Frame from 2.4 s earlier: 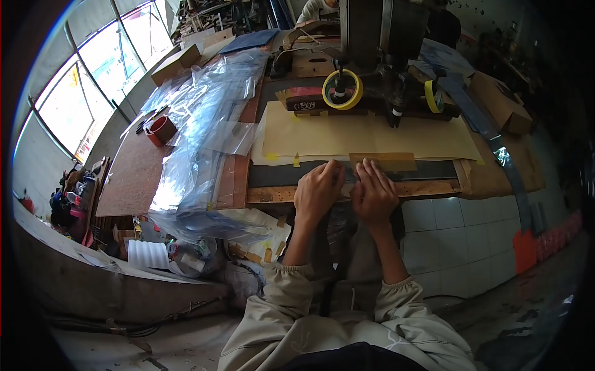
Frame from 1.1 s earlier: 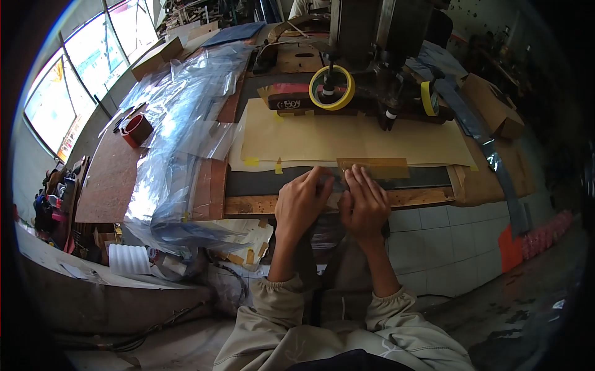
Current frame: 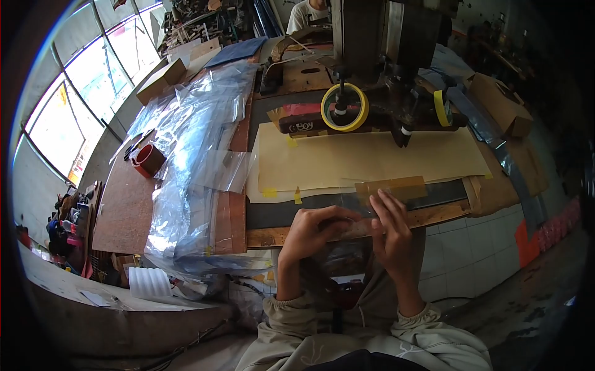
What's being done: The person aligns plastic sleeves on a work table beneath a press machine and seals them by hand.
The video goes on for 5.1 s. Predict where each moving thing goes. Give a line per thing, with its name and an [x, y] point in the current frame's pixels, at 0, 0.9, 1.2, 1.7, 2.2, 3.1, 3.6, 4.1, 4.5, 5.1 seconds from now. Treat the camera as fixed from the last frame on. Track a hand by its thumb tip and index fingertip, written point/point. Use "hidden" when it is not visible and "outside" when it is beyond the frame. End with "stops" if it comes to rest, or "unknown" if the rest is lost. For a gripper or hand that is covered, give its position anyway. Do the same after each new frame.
clear plastic sleeve: [361, 190] [360, 217] [367, 220] [366, 225] [375, 266] [367, 229] [367, 209] [362, 192] [357, 188] [357, 184]
left hand: [344, 224]/[352, 216] [338, 255]/[348, 244] [346, 270]/[350, 230] [358, 287]/[343, 230] [367, 305]/[350, 293] [355, 246]/[355, 232] [358, 247]/[359, 234] [346, 237]/[354, 229] [347, 240]/[354, 231] [348, 235]/[352, 222]
right hand: [375, 218]/[374, 198] [379, 238]/[377, 230] [375, 281]/[376, 248] [386, 262]/[390, 247] [433, 302]/[434, 242] [369, 236]/[363, 210] [358, 183]/[358, 160] [332, 194]/[343, 161] [336, 192]/[346, 160] [336, 183]/[344, 154]

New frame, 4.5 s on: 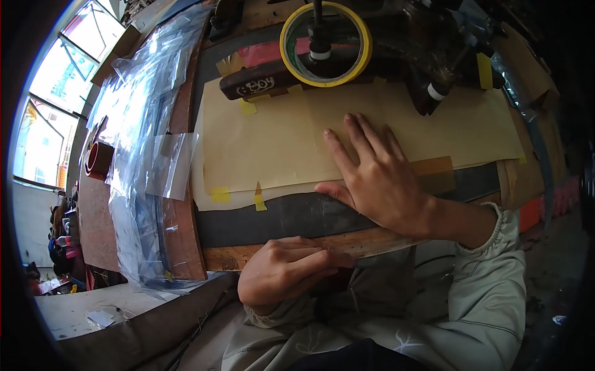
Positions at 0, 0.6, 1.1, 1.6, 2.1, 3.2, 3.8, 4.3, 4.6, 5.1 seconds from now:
clear plastic sleeve: [351, 185] [352, 177] [350, 172] [351, 170] [351, 169] [345, 193] [350, 197] stops
left hand: [335, 271]/[345, 260] [335, 263]/[341, 246] [336, 258]/[339, 239] [337, 262]/[340, 239] [336, 260]/[340, 238] [335, 245]/[333, 218] [332, 241]/[330, 222] stops
right hand: [319, 187]/[333, 132] [318, 173]/[330, 120] [316, 162]/[328, 113] [317, 159]/[327, 111] unknown

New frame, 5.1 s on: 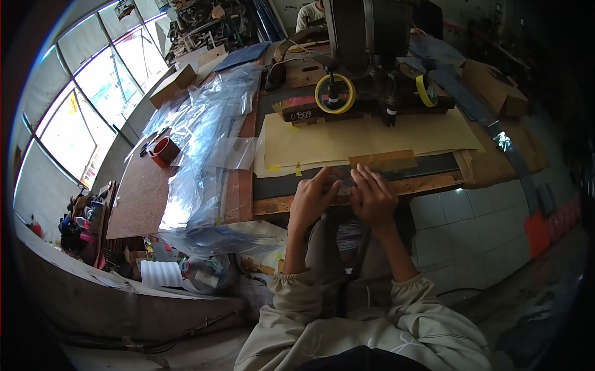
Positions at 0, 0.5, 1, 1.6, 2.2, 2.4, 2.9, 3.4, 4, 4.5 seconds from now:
clear plastic sleeve: [347, 159] [347, 158] [347, 159] [348, 159] [352, 167] [353, 169] [362, 175] [359, 163] [355, 164] [354, 166]
left hand: [340, 183]/[338, 173] [340, 183]/[337, 174] [340, 183]/[338, 174] [343, 189]/[341, 175] [339, 193]/[344, 182] [336, 192]/[341, 185] [342, 226]/[348, 212] [342, 225]/[348, 217] stops

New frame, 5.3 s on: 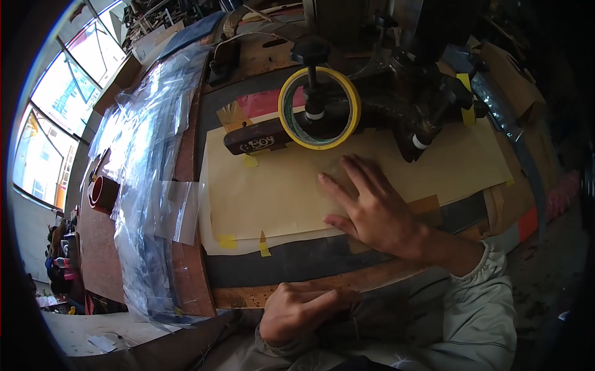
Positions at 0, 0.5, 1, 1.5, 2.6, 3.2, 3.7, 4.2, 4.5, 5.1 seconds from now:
clear plastic sleeve: [353, 227] [347, 221] [347, 218] [349, 217] [347, 213] stops
left hand: [344, 305]/[352, 296] [347, 297]/[347, 285] [346, 294]/[346, 282] [347, 294]/[347, 281] [338, 289]/[342, 280] [338, 288]/[340, 279] [338, 289]/[339, 277] [338, 287]/[339, 275] stops
right hand: [324, 222]/[327, 176] [321, 197]/[330, 161] [325, 187]/[331, 154] [330, 180]/[332, 153] [328, 194]/[335, 162] [331, 197]/[337, 163] [334, 193]/[336, 162] [333, 193]/[336, 161] [333, 190]/[335, 159] [331, 185]/[333, 154]

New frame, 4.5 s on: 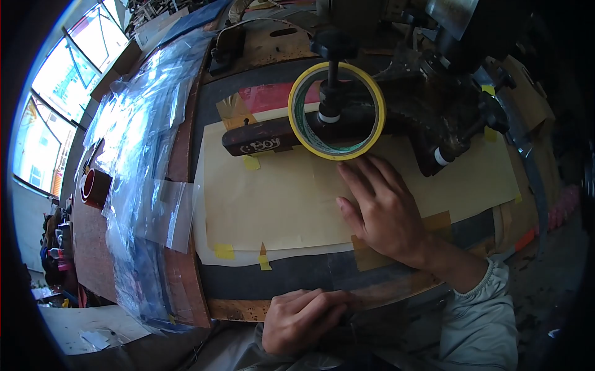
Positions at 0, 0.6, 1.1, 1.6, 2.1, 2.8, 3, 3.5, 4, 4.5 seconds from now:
clear plastic sleeve: [357, 228] [356, 227] [359, 226] [358, 227] [358, 227] [358, 227] [358, 227] [358, 236] [359, 256] [360, 261]
left hand: [341, 305]/[344, 295] [341, 301]/[341, 292] [341, 298]/[339, 290] [341, 297]/[338, 288] [339, 295]/[336, 285] [339, 295]/[336, 285] [340, 295]/[337, 285] [335, 291]/[334, 281] stops

